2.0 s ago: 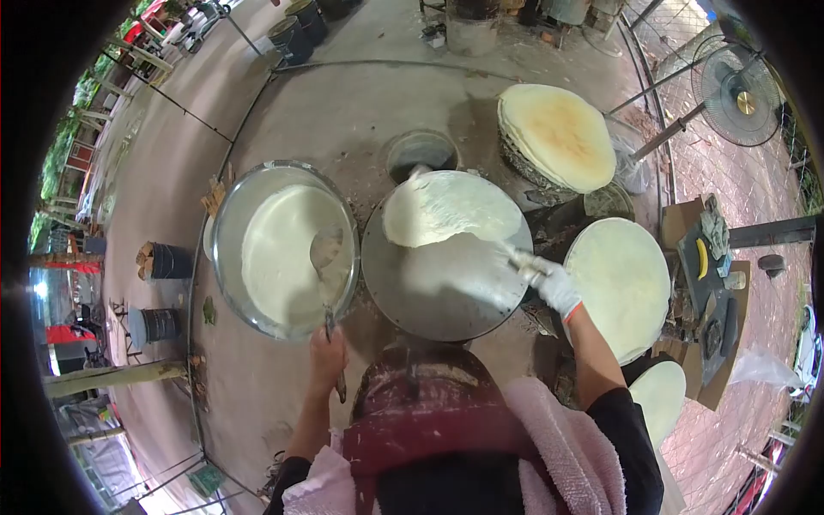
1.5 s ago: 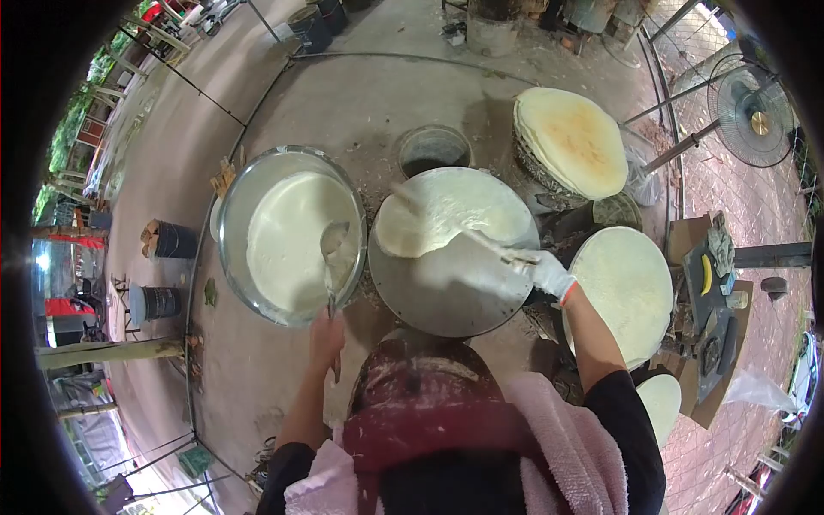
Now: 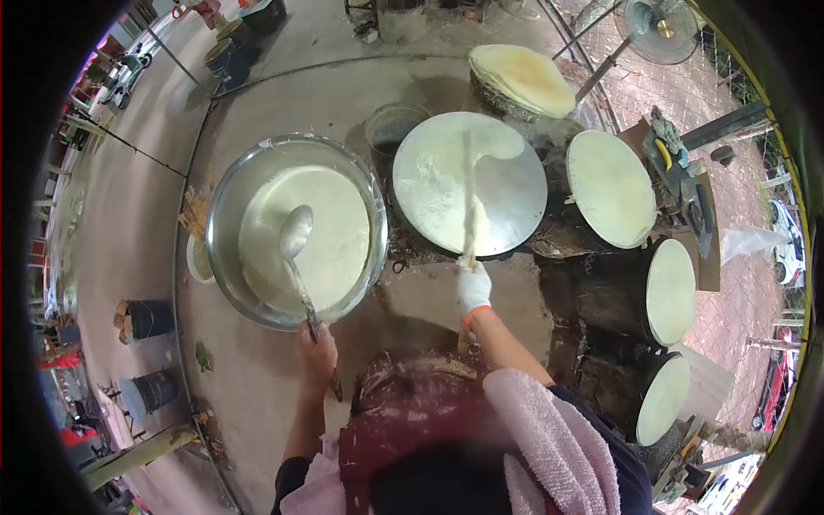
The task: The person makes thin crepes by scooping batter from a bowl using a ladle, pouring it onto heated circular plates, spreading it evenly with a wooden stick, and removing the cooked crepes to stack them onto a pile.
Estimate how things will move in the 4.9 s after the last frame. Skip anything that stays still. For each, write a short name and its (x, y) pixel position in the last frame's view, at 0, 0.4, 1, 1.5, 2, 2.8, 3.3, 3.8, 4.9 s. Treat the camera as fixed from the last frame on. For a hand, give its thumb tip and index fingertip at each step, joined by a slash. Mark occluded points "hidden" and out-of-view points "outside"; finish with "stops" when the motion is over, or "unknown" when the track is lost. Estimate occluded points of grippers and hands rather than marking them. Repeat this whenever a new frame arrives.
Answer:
metal ladle: (304, 296) (335, 302) (421, 302) (423, 301) (459, 274) (485, 161) (470, 208) (458, 168) (509, 171)
flat wooden stick: (470, 232) (488, 219) (535, 213) (527, 143) (540, 210) (550, 227) (489, 240) (530, 235) (675, 152)
left hand: (323, 322)/(325, 328) (357, 326)/(360, 331) (438, 319)/(442, 324) (444, 322)/(447, 328) (473, 293)/(475, 300) (485, 177)/(485, 183) (479, 217)/(477, 220) (442, 175)/(450, 180) (499, 187)/(506, 192)
right hand: (460, 257)/(460, 264) (501, 263)/(508, 267) (547, 243)/(548, 245) (542, 170)/(549, 157) (561, 247)/(554, 241) (556, 267)/(555, 255) (496, 274)/(494, 265) (535, 289)/(540, 275) (662, 185)/(666, 184)

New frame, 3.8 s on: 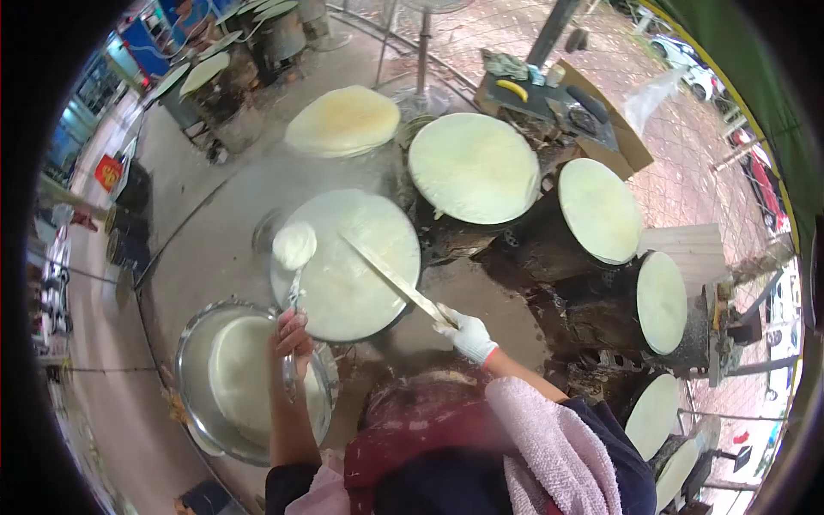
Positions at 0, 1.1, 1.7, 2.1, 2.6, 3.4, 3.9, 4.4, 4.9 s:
metal ladle: (294, 299) (323, 281) (281, 339) (287, 352) (288, 393) (278, 380) (324, 421) (218, 476) (222, 375)
flat wooden stick: (406, 288) (506, 90) (359, 9) (290, 117) (300, 154) (350, 333) (375, 413) (398, 391) (445, 310)
thin round crepe: (474, 167) (469, 160) (411, 89) (335, 90) (342, 124) stops
left hand: (287, 314)/(294, 314) (322, 304)/(326, 307) (285, 354)/(290, 351) (296, 371)/(306, 378) (299, 410)/(304, 414) (285, 395)/(286, 395) (327, 426)/(336, 433) (229, 486)/(243, 490) (238, 391)/(253, 396)
right hand: (439, 333)/(440, 313) (512, 133)/(518, 127) (401, 25)/(403, 21) (325, 98)/(321, 98) (329, 144)/(324, 137) (404, 363)/(398, 341) (428, 435)/(427, 424) (446, 429)/(440, 406) (475, 372)/(480, 347)

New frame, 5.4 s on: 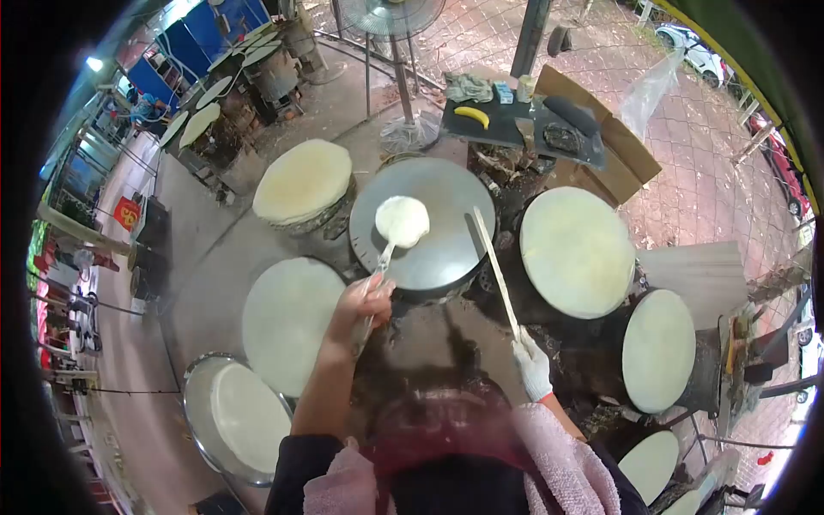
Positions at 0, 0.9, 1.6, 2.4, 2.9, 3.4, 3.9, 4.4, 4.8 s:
metal ladle: (384, 264) (318, 221) (309, 280) (331, 297) (333, 265) (368, 292) (296, 286) (279, 342) (307, 331)
flat wooden stick: (500, 283) (444, 219) (438, 202) (433, 204) (437, 217) (441, 234) (363, 268) (399, 284) (446, 276)
left hand: (373, 276)/(386, 288) (329, 242)/(335, 243) (319, 291)/(330, 293) (342, 307)/(350, 312) (342, 278)/(339, 283) (374, 318)/(365, 316) (310, 325)/(309, 316) (290, 364)/(295, 361) (322, 349)/(328, 349)
right hand: (513, 345)/(522, 328) (457, 252)/(461, 248) (464, 227)/(459, 226) (472, 209)/(464, 209) (477, 207)/(469, 210) (489, 232)/(479, 231) (368, 284)/(367, 287) (397, 303)/(399, 307) (446, 298)/(451, 302)

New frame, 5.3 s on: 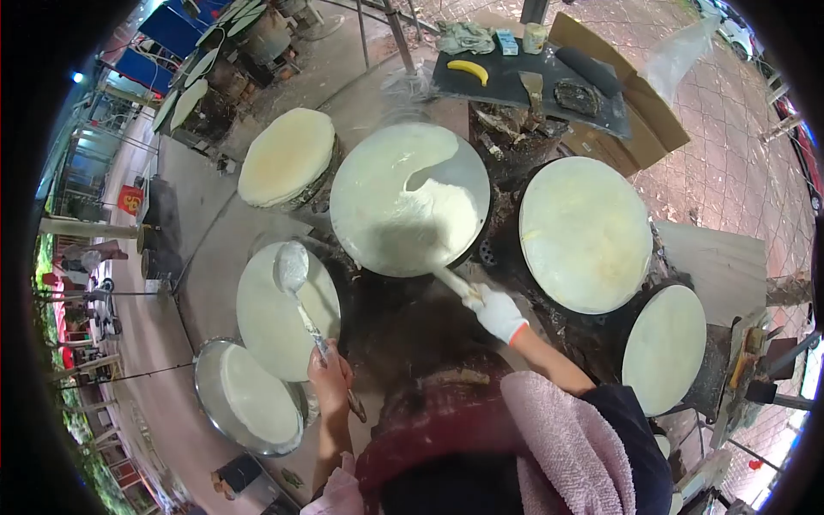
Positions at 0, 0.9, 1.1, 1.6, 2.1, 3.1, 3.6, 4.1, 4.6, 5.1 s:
metal ladle: (310, 327) (334, 314) (344, 309) (369, 218) (380, 239) (509, 301) (660, 401) (686, 420) (683, 438) (665, 495)
flat wooden stick: (448, 277) (476, 237) (488, 213) (463, 223) (445, 245) (609, 351) (651, 469) outside outside outside
thin round crepe: (662, 445) (662, 445) (662, 445) (662, 445) (662, 445) (662, 445) (662, 445) (625, 470) (653, 514) outside
left hand: (328, 345)/(335, 342) (350, 333)/(356, 330) (362, 329)/(368, 327) (380, 226)/(381, 236) (393, 248)/(394, 251) (479, 302)/(490, 317) (649, 397)/(652, 415) (682, 411)/(679, 427) (681, 434)/(675, 444) (661, 494)/(655, 503)
right hand: (474, 290)/(481, 280) (486, 280)/(486, 267) (493, 261)/(492, 248) (492, 265)/(497, 250) (452, 295)/(455, 282) (577, 397)/(591, 390) (620, 480)/(618, 484) (597, 508)/(594, 513) outside outside

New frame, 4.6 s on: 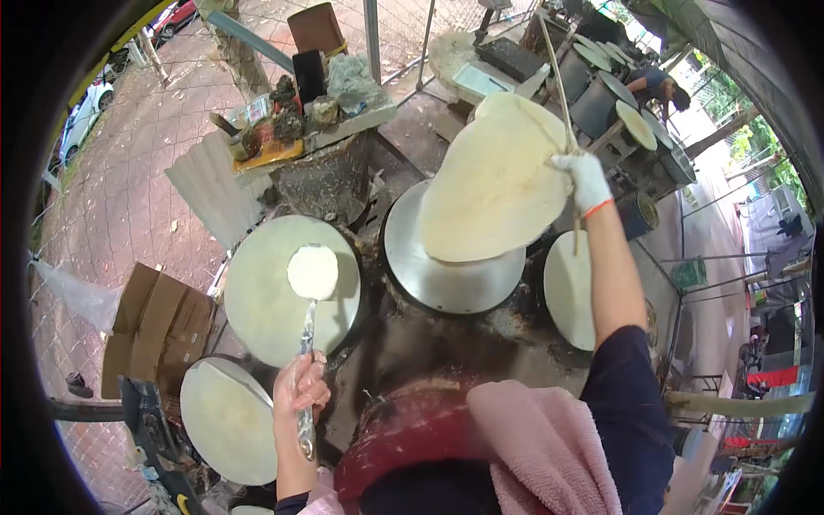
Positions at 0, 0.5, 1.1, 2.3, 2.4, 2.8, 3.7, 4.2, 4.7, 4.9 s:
metal ladle: (308, 341) (417, 273) (499, 224) (383, 262) (374, 264) (377, 289) (388, 328) (380, 296) (420, 324) (446, 342)
flat wooden stick: (569, 135) (511, 98) (512, 149) (476, 237) (509, 239) (505, 226) (473, 237) (475, 256) (487, 271) (522, 276)
thin round crepe: (496, 183) (528, 130) (524, 137) stops
left hand: (300, 355)/(315, 360) (411, 297)/(430, 295) (506, 235)/(510, 245) (395, 291)/(394, 294) (390, 293)/(390, 296) (395, 313)/(397, 319) (408, 344)/(409, 352) (398, 319)/(392, 327) (429, 355)/(420, 355) (449, 374)/(442, 372)
right hand: (555, 161)/(554, 155) (545, 110)/(543, 106) (535, 167)/(535, 151) (500, 278)/(501, 269) (513, 274)/(516, 266) (520, 257)/(516, 253) (514, 250)/(503, 248) (522, 254)/(511, 253) (532, 274)/(519, 272) (543, 299)/(532, 301)

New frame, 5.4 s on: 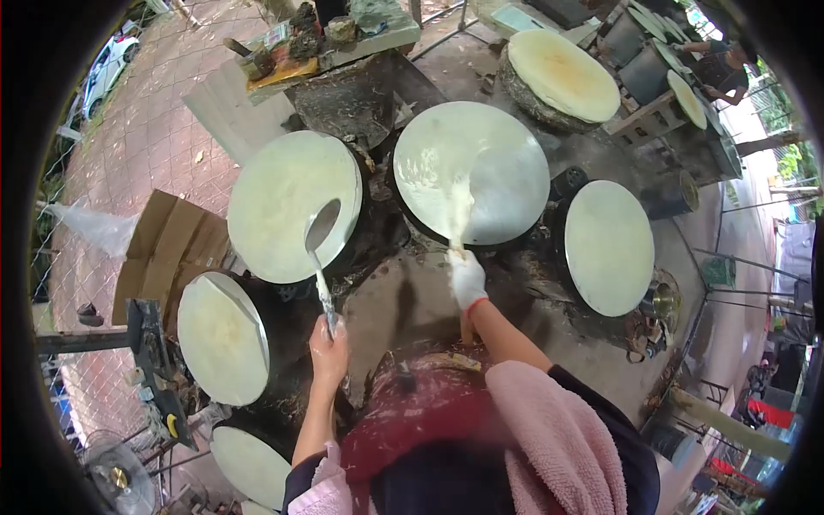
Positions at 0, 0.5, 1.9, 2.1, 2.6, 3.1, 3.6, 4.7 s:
metal ladle: (323, 290) (340, 312) (411, 322) (424, 304) (436, 295) (455, 186) (478, 220) (261, 469)
flat wooden stick: (458, 238) (507, 241) (516, 142) (547, 218) (544, 210) (532, 216) (506, 230) (310, 293)
left hand: (341, 322)/(344, 325) (360, 337)/(363, 342) (429, 339)/(432, 342) (441, 321)/(444, 325) (452, 308)/(455, 315) (467, 195)/(466, 201) (493, 228)/(492, 230) (273, 475)/(285, 481)
right hand: (453, 252)/(452, 256) (507, 258)/(510, 261) (539, 184)/(541, 164) (549, 241)/(546, 233) (559, 245)/(552, 236) (550, 249)/(547, 236) (527, 280)/(521, 270) (371, 337)/(366, 317)

